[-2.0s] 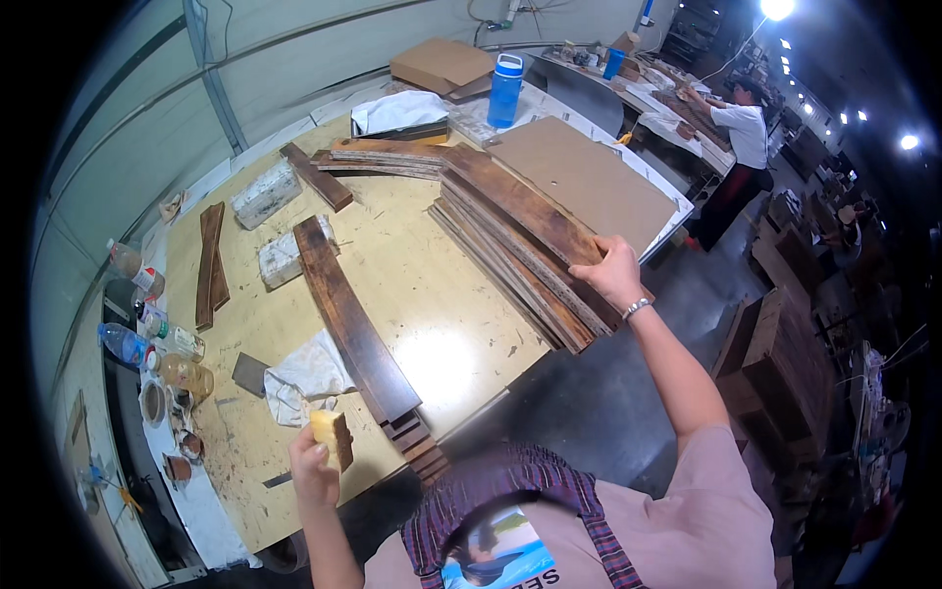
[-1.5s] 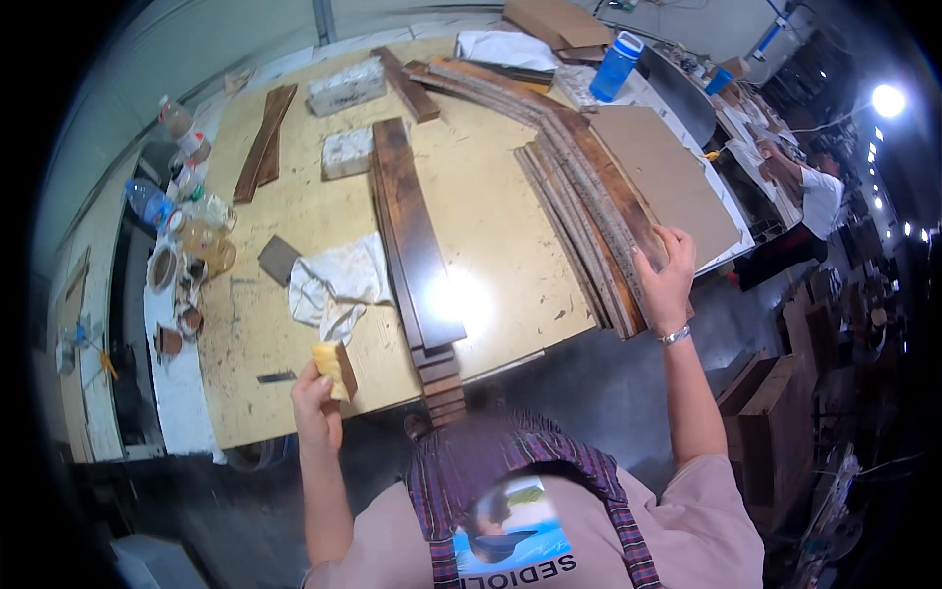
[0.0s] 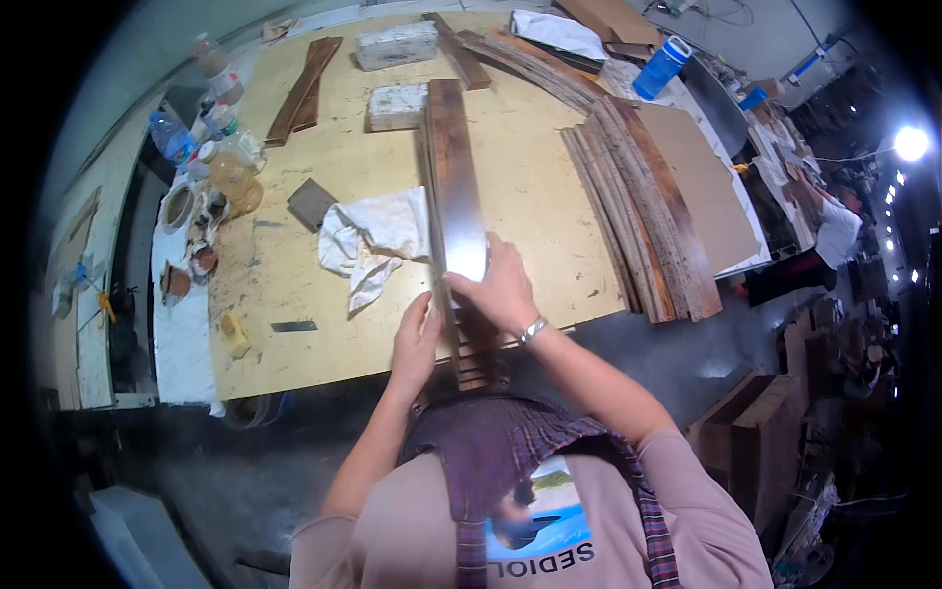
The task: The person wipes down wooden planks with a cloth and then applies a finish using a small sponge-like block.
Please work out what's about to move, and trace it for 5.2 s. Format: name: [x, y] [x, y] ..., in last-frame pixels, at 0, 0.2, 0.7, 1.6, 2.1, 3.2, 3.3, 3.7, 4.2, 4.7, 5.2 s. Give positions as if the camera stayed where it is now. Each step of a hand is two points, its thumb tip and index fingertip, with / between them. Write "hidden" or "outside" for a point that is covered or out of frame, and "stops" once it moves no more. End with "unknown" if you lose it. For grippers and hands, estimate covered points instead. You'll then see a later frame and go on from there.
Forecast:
yellow sponge block: [234, 334] [234, 334] [233, 329] [495, 274] [539, 324] [567, 276] [594, 314] [587, 249] [423, 100] [402, 81] [617, 228]
dark brown wooden plank: [456, 184] [461, 184] [482, 179] [506, 227] [492, 222] [515, 243] [522, 240] [510, 243] [507, 254] [520, 261] [544, 188]
left hand: [435, 314]/[427, 295] [336, 308]/[323, 291] [247, 331]/[230, 338] [457, 285]/[462, 259] [510, 344]/[510, 307] [515, 290]/[522, 255] [538, 327]/[549, 294] [537, 278]/[544, 247] [415, 129]/[403, 114] [403, 113]/[397, 106] [553, 249]/[555, 230]
right hand: [451, 278]/[492, 239] [448, 267]/[489, 236] [490, 249]/[501, 239] [542, 302]/[537, 293] [542, 294]/[527, 285] [564, 343]/[540, 339] [565, 333]/[538, 331] [541, 309]/[511, 320] [553, 346]/[523, 360] [574, 372]/[545, 386] [570, 296]/[562, 288]

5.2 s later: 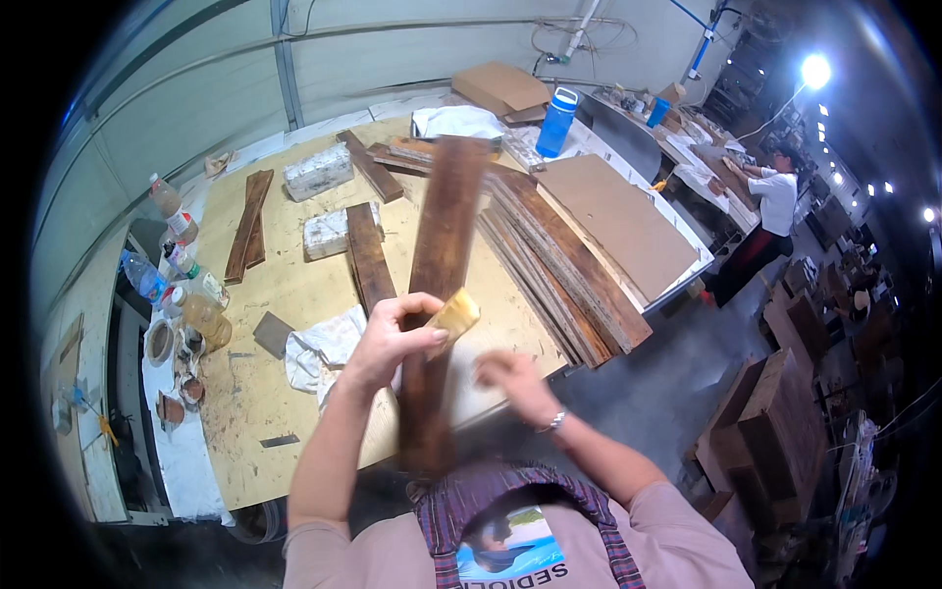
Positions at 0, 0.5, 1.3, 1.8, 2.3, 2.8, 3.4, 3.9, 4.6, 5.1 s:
yellow sponge block: [455, 317] [477, 406] [400, 423] [380, 440] [478, 403] [342, 284] [472, 375] [349, 270] [408, 320] [350, 281]
dark brown wooden plank: [437, 287] [447, 400] [580, 231] hidden hidden hidden hidden hidden hidden hidden
dark brown wooden plank: [371, 265] [371, 265] [371, 265] [379, 289] [406, 315] [446, 350] [469, 347] [470, 368] [473, 359] [497, 337]
left hand: [444, 339]/[446, 322] [458, 422]/[464, 396] [390, 436]/[399, 418] [376, 456]/[379, 431] [467, 422]/[462, 390] [352, 304]/[338, 286] [445, 373]/[438, 343] [352, 289]/[351, 272] [400, 332]/[395, 316] [357, 299]/[342, 278]
right hand: [490, 369]/[481, 364] [535, 422]/[520, 373] [586, 286]/[604, 263] [388, 365]/[412, 329] [474, 357]/[463, 352] [536, 416]/[519, 400] [531, 424]/[502, 431] [533, 438]/[506, 447] [524, 425]/[514, 432] [528, 381]/[503, 408]

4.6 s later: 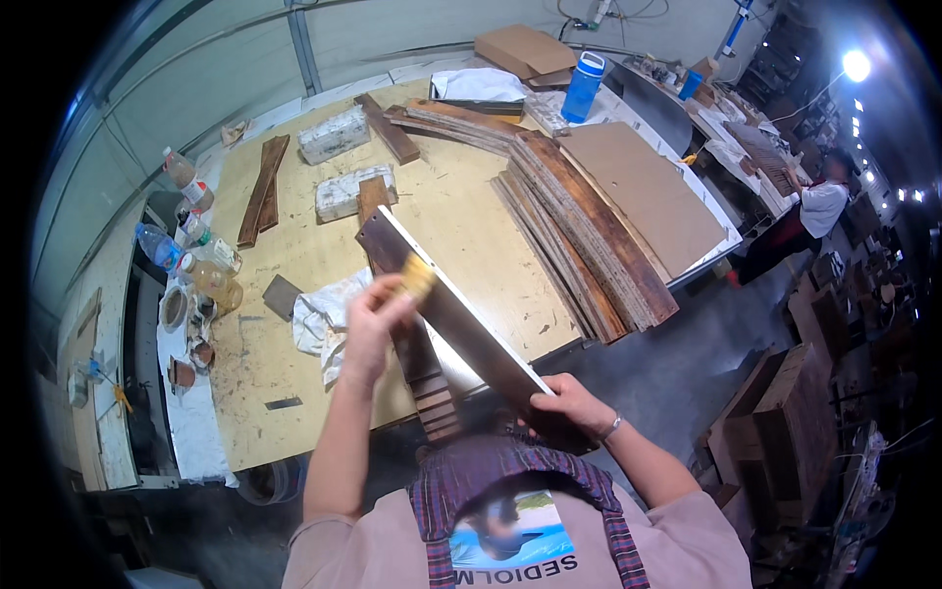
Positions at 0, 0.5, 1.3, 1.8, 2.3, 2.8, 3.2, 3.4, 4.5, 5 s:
yellow sponge block: [414, 281] [355, 240] [496, 401] [426, 346] [463, 348] [440, 379] [419, 396] [406, 397] [481, 398] [278, 224]
dark brown wooden plank: [464, 327] [483, 301] [490, 268] [493, 254] [479, 288] [505, 363] [520, 265] [521, 249] [480, 261] [480, 261]
dark brown wooden plank: [400, 317] [400, 317] [400, 317] [400, 317] [400, 317] [400, 317] [400, 317] [400, 317] [388, 286] [411, 329]
left hand: [403, 294]/[401, 277] [361, 259]/[347, 237] [467, 406]/[469, 374] [423, 362]/[423, 333] [455, 366]/[455, 342] [428, 395]/[438, 368] [414, 412]/[418, 383] [404, 416]/[407, 389] [466, 409]/[467, 374] [292, 238]/[277, 220]
right hand: [530, 400]/[519, 406] [535, 354]/[509, 379] [504, 257]/[468, 280] [492, 293]/[472, 308] [482, 393]/[475, 368] [537, 403]/[522, 356] [524, 313]/[545, 295] [523, 301]/[545, 285] [464, 331]/[452, 310] [524, 394]/[508, 364]

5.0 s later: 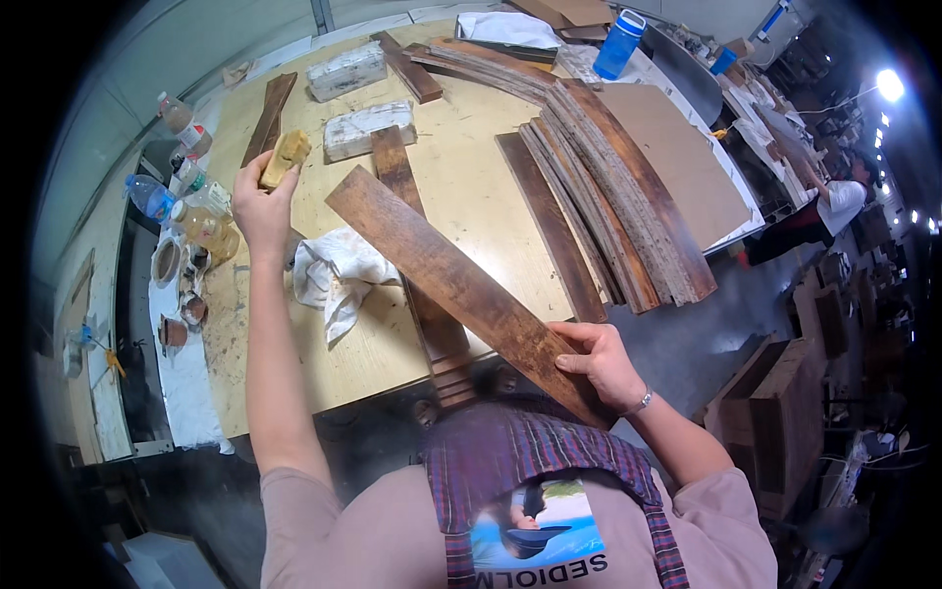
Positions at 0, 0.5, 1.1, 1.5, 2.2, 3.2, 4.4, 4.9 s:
yellow sponge block: [286, 158] [506, 377] [501, 324] [282, 170] [440, 328] [442, 408] [448, 287] [456, 315]
dark brown wooden plank: [464, 290] [473, 194] [444, 218] [439, 289] [454, 269] [429, 385] [448, 283] [460, 278]
left hand: [302, 173]/[285, 153] [486, 383]/[494, 352] [481, 337]/[481, 298] [295, 187]/[289, 178] [426, 345]/[435, 315] [418, 417]/[434, 393] [437, 304]/[445, 280] [453, 318]/[449, 296]
right hand: [556, 363]/[541, 328] [506, 246]/[505, 218] [455, 251]/[430, 256] [497, 336]/[468, 355] [537, 240]/[536, 203] [479, 385]/[458, 385] [480, 284]/[449, 301] [495, 286]/[460, 303]

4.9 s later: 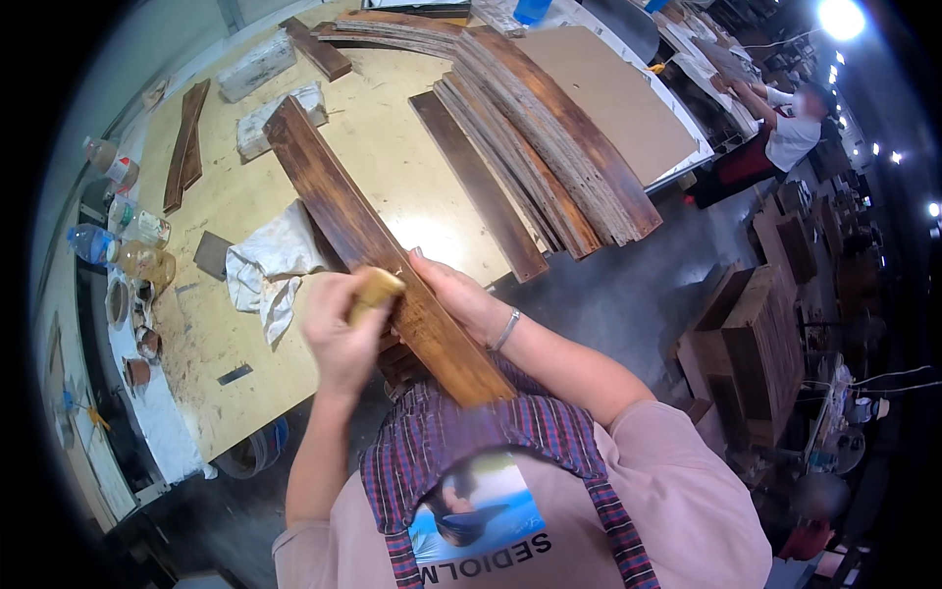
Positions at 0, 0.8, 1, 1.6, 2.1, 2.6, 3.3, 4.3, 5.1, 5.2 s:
yellow sponge block: [375, 293] [263, 350] [229, 384] [199, 381] [185, 351] [157, 372] [143, 375] [145, 370] [157, 377] [167, 377]
dark brown wooden plank: [377, 253] [298, 252] [262, 284] [259, 256] stops
small metal spatula: hidden hidden hidden [115, 382] [118, 394] [114, 388] [122, 398] [137, 387] [134, 379] [134, 379]
left hand: [373, 297]/[364, 275] [242, 340]/[259, 329] [214, 379]/[226, 366] [193, 379]/[202, 365] [138, 385]/[136, 388] [127, 389]/[128, 392] [135, 406]/[137, 407] [146, 398]/[149, 401] [165, 395]/[165, 377] [167, 395]/[167, 376]
right hand: [413, 254]/[381, 279] [301, 280]/[296, 269] [268, 303]/[267, 292] [189, 375]/[186, 355] [175, 337]/[178, 335] [152, 360]/[151, 361] [143, 364]/[143, 371] [143, 361]/[143, 366] [152, 357]/[155, 370] [154, 359]/[156, 371]

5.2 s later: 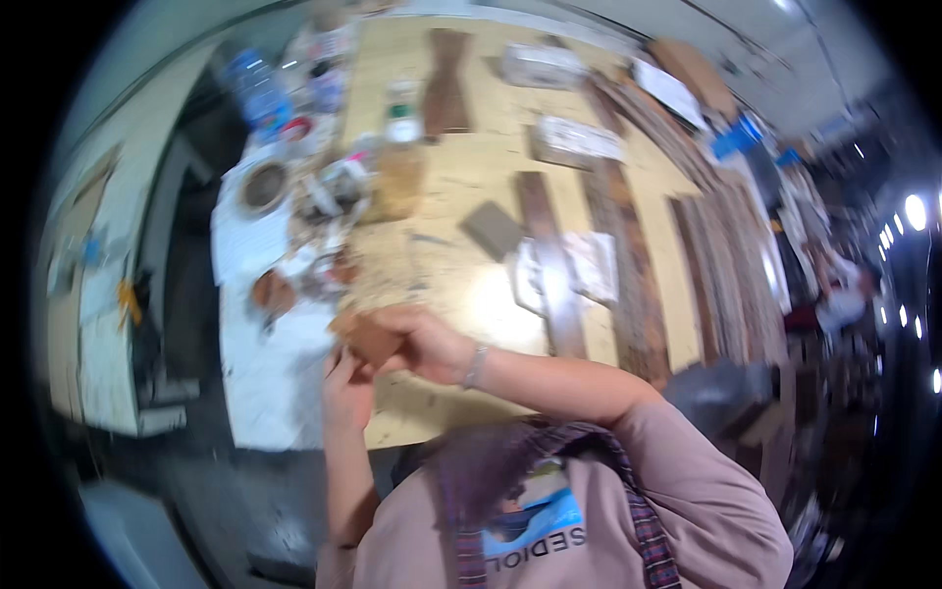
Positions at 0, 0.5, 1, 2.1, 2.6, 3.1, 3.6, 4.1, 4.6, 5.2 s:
yellow sponge block: [367, 336] [428, 338] [492, 340] [623, 340] [628, 319] [624, 317] [621, 311] [621, 318] [625, 324] [312, 368]
dark brown wooden plank: [551, 265] [551, 265] [540, 290] [604, 285] [597, 277] [594, 273] [593, 272] [595, 276] [600, 279] [618, 282]
left hand: [341, 355]/[347, 330] [408, 343]/[423, 315] [472, 337]/[494, 321] [608, 353]/[628, 322] [616, 333]/[636, 305] [608, 325]/[629, 297] [606, 323]/[624, 296] [608, 327]/[626, 302] [609, 332]/[630, 306] [323, 372]/[306, 372]
right hand: [378, 309]/[356, 322] [520, 334]/[533, 325] [550, 339]/[567, 337] [656, 326]/[621, 312] [650, 313]/[616, 298] [650, 308]/[613, 290] [649, 306]/[611, 292] [649, 310]/[613, 295] [652, 317]/[618, 299] [659, 314]/[618, 315]

